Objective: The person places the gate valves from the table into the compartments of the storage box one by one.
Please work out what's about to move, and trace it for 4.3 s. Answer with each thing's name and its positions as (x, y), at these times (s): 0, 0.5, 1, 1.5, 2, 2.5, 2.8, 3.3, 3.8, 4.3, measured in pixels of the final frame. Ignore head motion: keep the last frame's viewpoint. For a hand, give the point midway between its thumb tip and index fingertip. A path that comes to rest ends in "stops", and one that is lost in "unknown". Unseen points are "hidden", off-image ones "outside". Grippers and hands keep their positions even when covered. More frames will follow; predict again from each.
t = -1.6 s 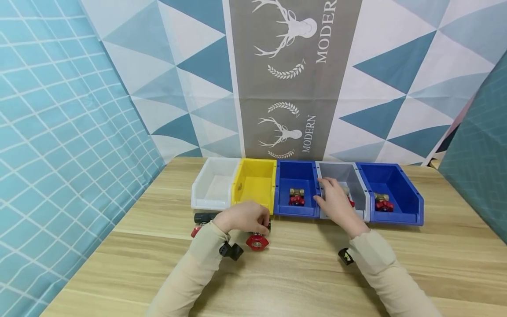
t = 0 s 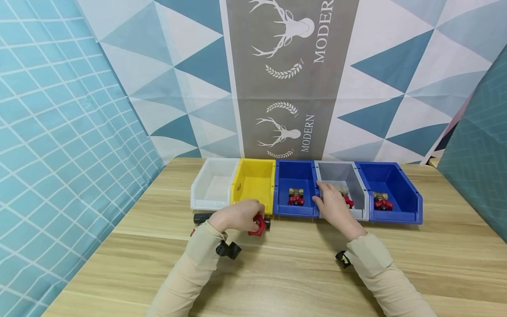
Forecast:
black gate valve with red handwheel: (257, 225) (259, 211) (256, 202) (256, 195) stops
left hand: (254, 225) (254, 214) (253, 197) (252, 189) (252, 188) (255, 189) (256, 189) (256, 190) (256, 195) (257, 199)

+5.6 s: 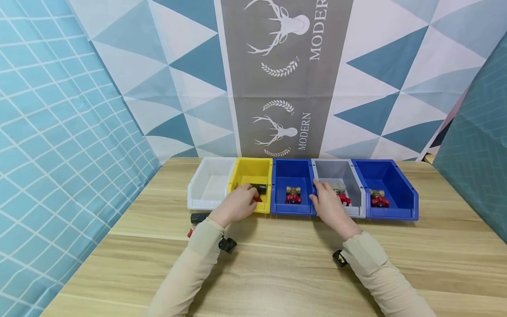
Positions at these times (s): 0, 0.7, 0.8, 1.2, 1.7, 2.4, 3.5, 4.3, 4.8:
black gate valve with red handwheel: (198, 222) (198, 222) (198, 222) (198, 222) (203, 228) (203, 224) (209, 196) (214, 189) (215, 189)
left hand: (252, 200) (218, 215) (211, 218) (202, 231) (200, 235) (202, 225) (202, 192) (206, 183) (210, 183)

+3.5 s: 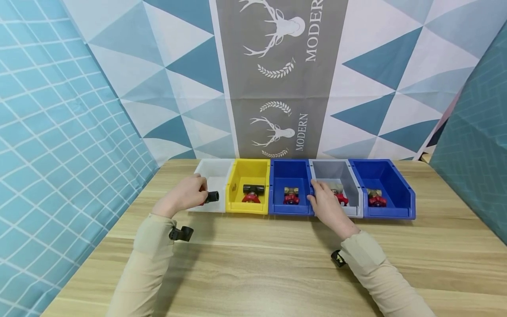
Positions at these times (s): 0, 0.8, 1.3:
left hand: (199, 194) (203, 185) (207, 185)

